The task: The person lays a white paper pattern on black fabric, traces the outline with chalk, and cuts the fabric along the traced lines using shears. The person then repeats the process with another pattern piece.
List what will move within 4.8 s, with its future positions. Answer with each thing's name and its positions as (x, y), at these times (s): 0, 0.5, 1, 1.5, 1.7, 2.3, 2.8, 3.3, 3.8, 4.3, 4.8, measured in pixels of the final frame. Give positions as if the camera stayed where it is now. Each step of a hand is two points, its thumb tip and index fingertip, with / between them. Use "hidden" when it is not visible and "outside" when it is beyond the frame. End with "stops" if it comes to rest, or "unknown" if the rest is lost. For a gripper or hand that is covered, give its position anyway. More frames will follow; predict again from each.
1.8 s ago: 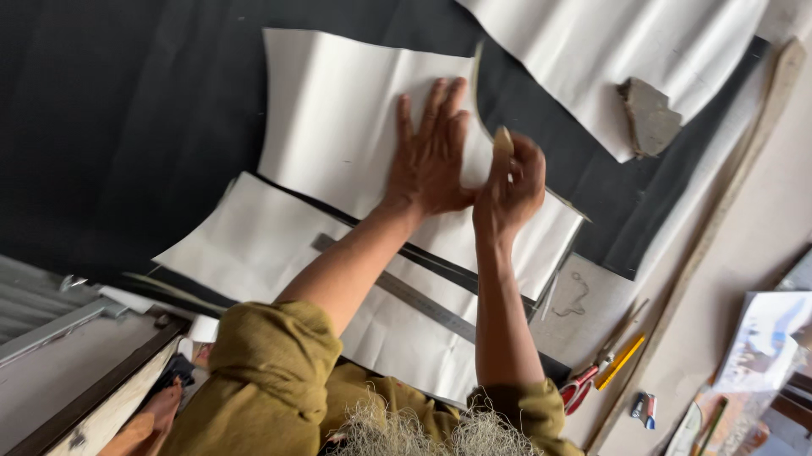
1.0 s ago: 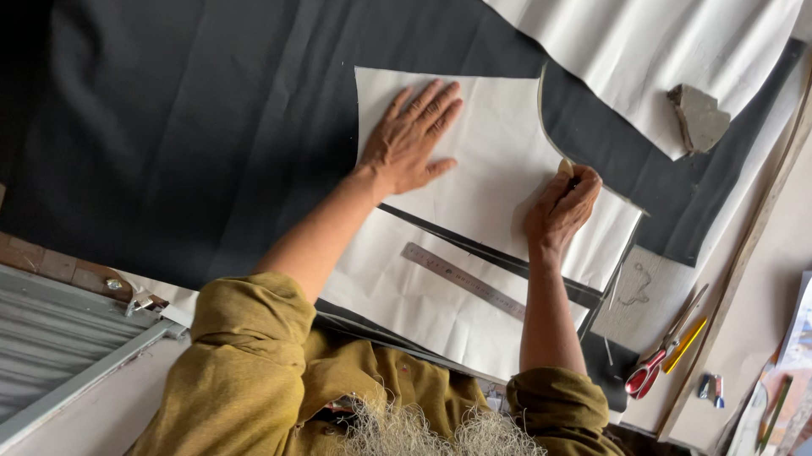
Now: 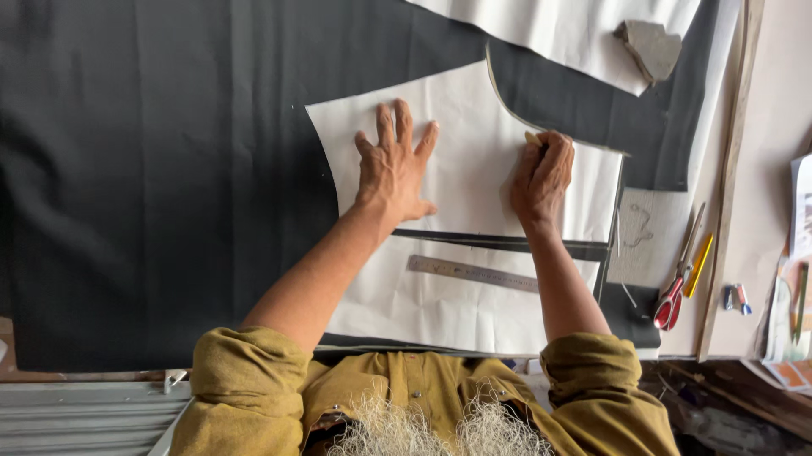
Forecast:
pale yellow tailor's chalk: (532, 138) (470, 81) (445, 71) (531, 50) (496, 58) (504, 80) (456, 72) (450, 69) (387, 87) (496, 150) (392, 85)
left hand: (430, 212)/(431, 122) (436, 217)/(440, 126) (428, 220)/(451, 132) (428, 221)/(452, 132) (428, 220)/(452, 132) (425, 219)/(450, 133) (426, 220)/(451, 133) (421, 220)/(451, 133) (429, 224)/(445, 135) stops
right hand: (536, 145)/(538, 142) (483, 83)/(480, 75) (462, 62)/(449, 60) (544, 45)/(534, 44) (512, 58)/(507, 56) (512, 82)/(508, 75) (471, 70)/(464, 65) (464, 62)/(455, 61) (401, 82)/(394, 78) (500, 145)/(500, 139) (405, 82)/(399, 74)

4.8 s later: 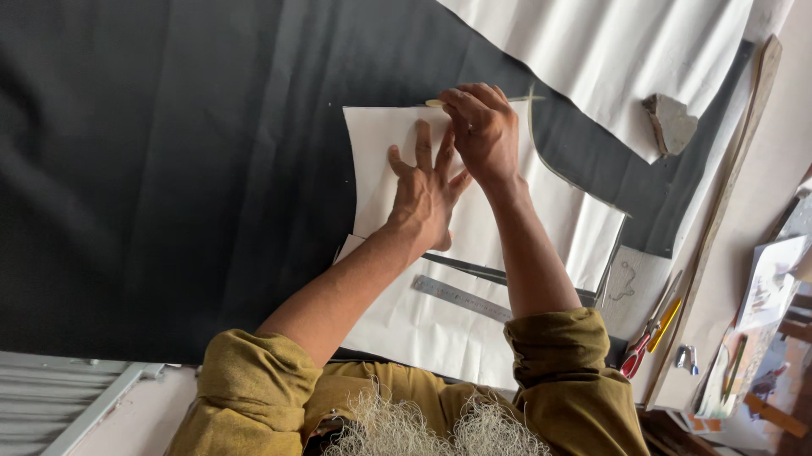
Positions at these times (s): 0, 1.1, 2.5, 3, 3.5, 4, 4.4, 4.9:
pale yellow tailor's chalk: (435, 103) (459, 274) (423, 101) (496, 189) hidden hidden hidden hidden
left hand: (439, 243)/(470, 162) (435, 258)/(475, 164) (439, 251)/(461, 167) (435, 250)/(468, 164) (417, 236)/(453, 147) (406, 228)/(442, 135) (402, 225)/(440, 123) (395, 226)/(429, 130)
right hand: (448, 103)/(445, 94) (468, 278)/(470, 269) (430, 101)/(430, 90) (505, 197)/(511, 182) (658, 348)/(660, 345) (628, 346)/(632, 342) (661, 383)/(665, 379) (629, 388)/(642, 390)

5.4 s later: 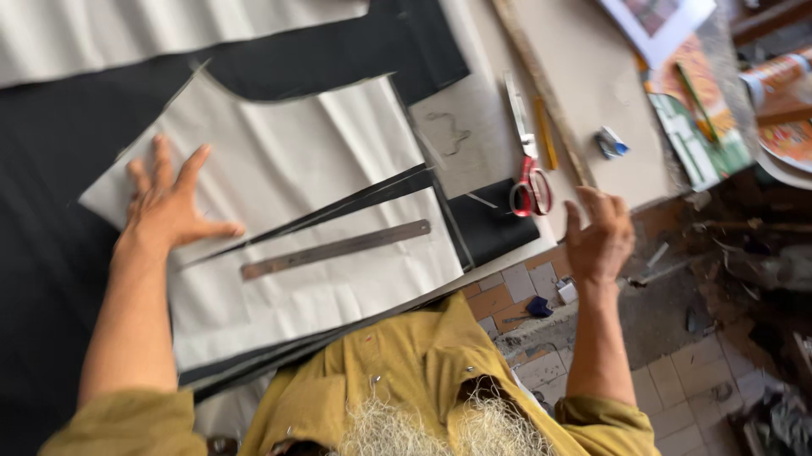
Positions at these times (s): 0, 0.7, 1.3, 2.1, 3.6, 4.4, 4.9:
white paper pattern with curved cutout: (247, 162) (247, 162) (32, 227) stops
steel ruler: (336, 250) (341, 239) (315, 237) (209, 224) (215, 221) stops
left hand: (240, 237)/(205, 147) (255, 227)/(219, 136) (91, 283)/outside (197, 223)/(163, 191) (221, 217)/(165, 175) (221, 217)/(165, 177) (240, 232)/(160, 170)
right hand: (559, 199)/(572, 190) (379, 236)/(376, 223) (356, 246)/(360, 239) (236, 243)/(246, 243) (291, 272)/(287, 265) stops

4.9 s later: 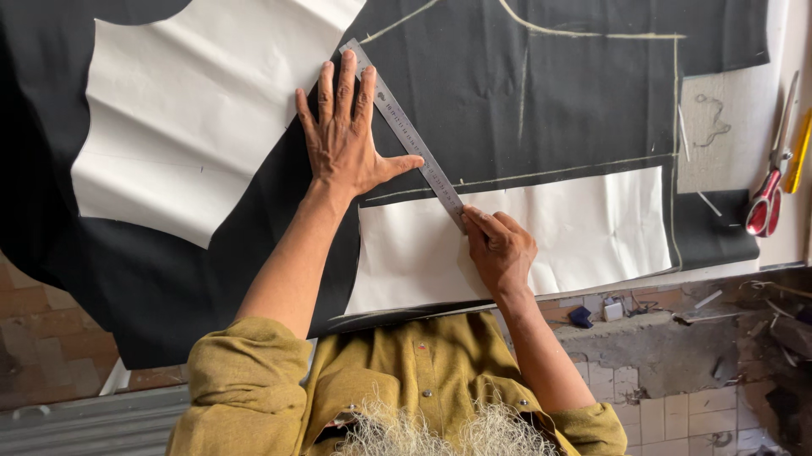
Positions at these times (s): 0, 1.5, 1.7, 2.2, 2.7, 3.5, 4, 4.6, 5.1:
pale yellow tailor's chalk: hidden (451, 162) (489, 185) hidden hidden hidden hidden hidden hidden
steel ruler: (409, 137) (412, 132) (416, 130) (408, 114) (553, 105) (785, 92) (807, 90) stops
left hand: (421, 161)/(369, 67) (428, 159)/(372, 62) (425, 158)/(372, 61) (393, 121)/(344, 52) (315, 127)/(259, 86) (565, 30)/outside outside outside outside
right hand: (467, 218)/(467, 208) (451, 161)/(455, 153) (484, 179)/(482, 173) (445, 185)/(467, 181) (499, 176)/(502, 187) (768, 130)/(786, 148) outside outside outside

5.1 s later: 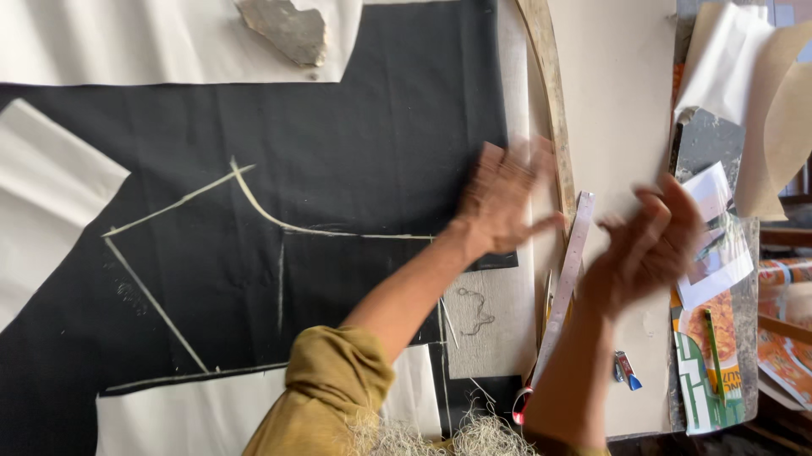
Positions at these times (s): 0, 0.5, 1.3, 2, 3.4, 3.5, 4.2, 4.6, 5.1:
white paper pattern with curved cutout: (38, 203) (38, 203) (53, 258) (117, 247) (316, 246) (316, 248) (310, 241) (302, 249) (282, 249)
left hand: (574, 218)/(558, 140) (154, 296)/(143, 277) (38, 362)/(18, 315) (6, 352)/outside (193, 320)/(176, 267) (193, 322)/(176, 269) (187, 320)/(162, 267) (185, 317)/(160, 269) (174, 318)/(152, 272)
right hand: (659, 202)/(661, 184) (579, 279)/(587, 271) (331, 373)/(347, 342) (213, 260)/(230, 244) (422, 319)/(437, 322) (421, 321)/(436, 323) (421, 309)/(443, 306) (416, 302)/(434, 300) (410, 307)/(422, 305)

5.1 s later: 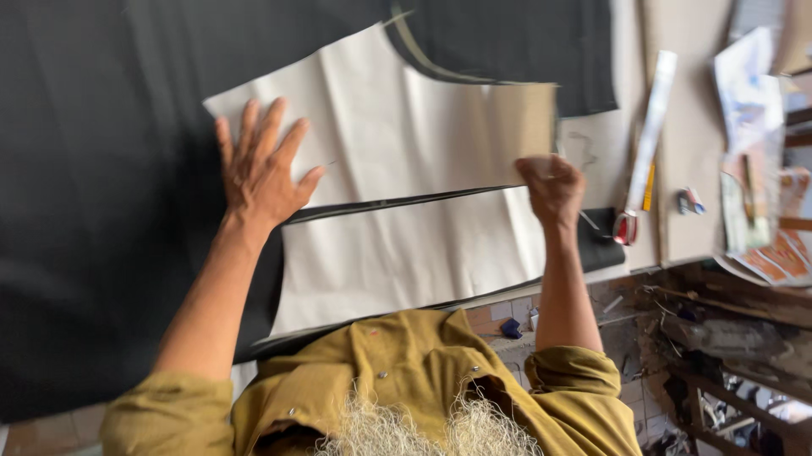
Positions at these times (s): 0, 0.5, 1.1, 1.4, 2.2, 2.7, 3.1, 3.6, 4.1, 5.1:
white paper pattern with curved cutout: (381, 133) (536, 91) (622, 30) (626, 20) outside outside outside outside outside outside
left hand: (317, 174)/(303, 126) (455, 142)/(445, 101) (508, 62)/(522, 46) (527, 60)/(534, 18) (532, 56)/(528, 13) (532, 47)/outside (530, 40)/outside (483, 27)/outside (476, 22)/outside (504, 79)/(534, 44)
right hand: (519, 161)/(526, 161) (632, 174)/(628, 180) (729, 79)/(735, 79) (722, 78)/(727, 81) (772, 87)/(780, 81) (574, 90)/(578, 71) (566, 75)/(570, 56) (559, 80)/(562, 55) (558, 81)/(561, 45) (657, 50)/(628, 61)

